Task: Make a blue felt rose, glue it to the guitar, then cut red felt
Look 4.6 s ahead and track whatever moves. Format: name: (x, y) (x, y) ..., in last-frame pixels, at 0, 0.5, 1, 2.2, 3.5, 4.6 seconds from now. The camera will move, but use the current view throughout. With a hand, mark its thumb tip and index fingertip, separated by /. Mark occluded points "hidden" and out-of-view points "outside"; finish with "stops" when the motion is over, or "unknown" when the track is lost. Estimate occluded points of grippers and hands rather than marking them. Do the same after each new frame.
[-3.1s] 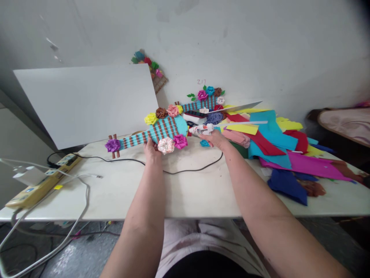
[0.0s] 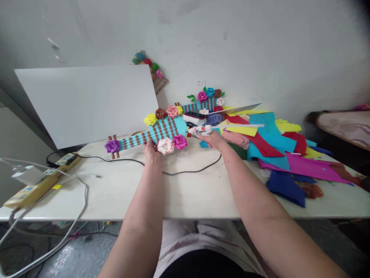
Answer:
white hot glue gun: (202, 130) (201, 129) (201, 131) (197, 134) (195, 149) (195, 149)
blue felt rose: (204, 144) (204, 144) (204, 144) (204, 144) (204, 144) (205, 135)
right hand: (197, 137)/(204, 141) (198, 136)/(202, 141) (197, 137)/(201, 142) (198, 141)/(198, 136) (208, 136)/(211, 138) (204, 136)/(205, 130)

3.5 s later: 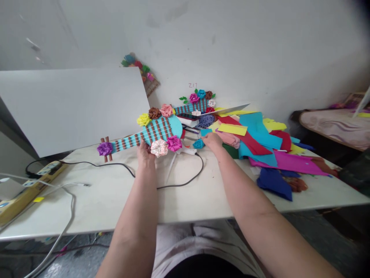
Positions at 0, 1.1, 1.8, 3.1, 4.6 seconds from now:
blue felt rose: (198, 144) (197, 137) (196, 135) (193, 136) (186, 132)
right hand: (201, 137)/(204, 139) (197, 138)/(198, 131) (198, 134)/(197, 129) (193, 134)/(189, 130) (192, 134)/(192, 132)

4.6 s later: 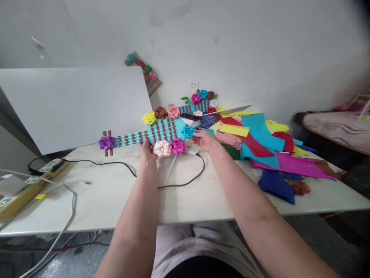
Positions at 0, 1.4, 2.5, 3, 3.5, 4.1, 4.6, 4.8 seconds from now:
right hand: (193, 135)/(194, 132) (189, 137)/(192, 135) (186, 137)/(188, 137) stops

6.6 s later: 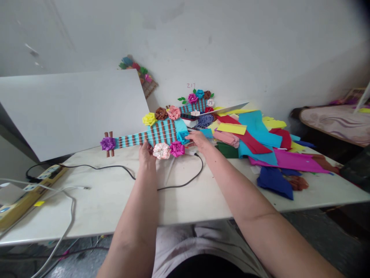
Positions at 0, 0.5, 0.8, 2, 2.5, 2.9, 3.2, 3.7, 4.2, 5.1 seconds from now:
right hand: (185, 138)/(185, 137) (186, 138)/(186, 137) (186, 139)/(187, 137) (186, 136)/(186, 136) (193, 130)/(191, 121) (186, 138)/(181, 123) (185, 138)/(180, 127) (183, 139)/(179, 127) (181, 138)/(178, 130) (179, 139)/(175, 130)

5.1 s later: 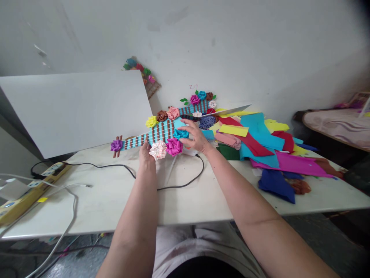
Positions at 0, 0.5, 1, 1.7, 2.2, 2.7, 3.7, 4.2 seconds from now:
blue felt rose: (181, 134) (182, 135) (182, 136) (183, 136) (183, 137) (184, 137) (187, 141) (187, 143)
right hand: (180, 140)/(177, 131) (193, 132)/(192, 134) (190, 136)/(190, 139) (192, 136)/(191, 137) (190, 136)/(188, 134) (189, 135)/(187, 133) (191, 133)/(189, 133) (190, 136)/(188, 137)

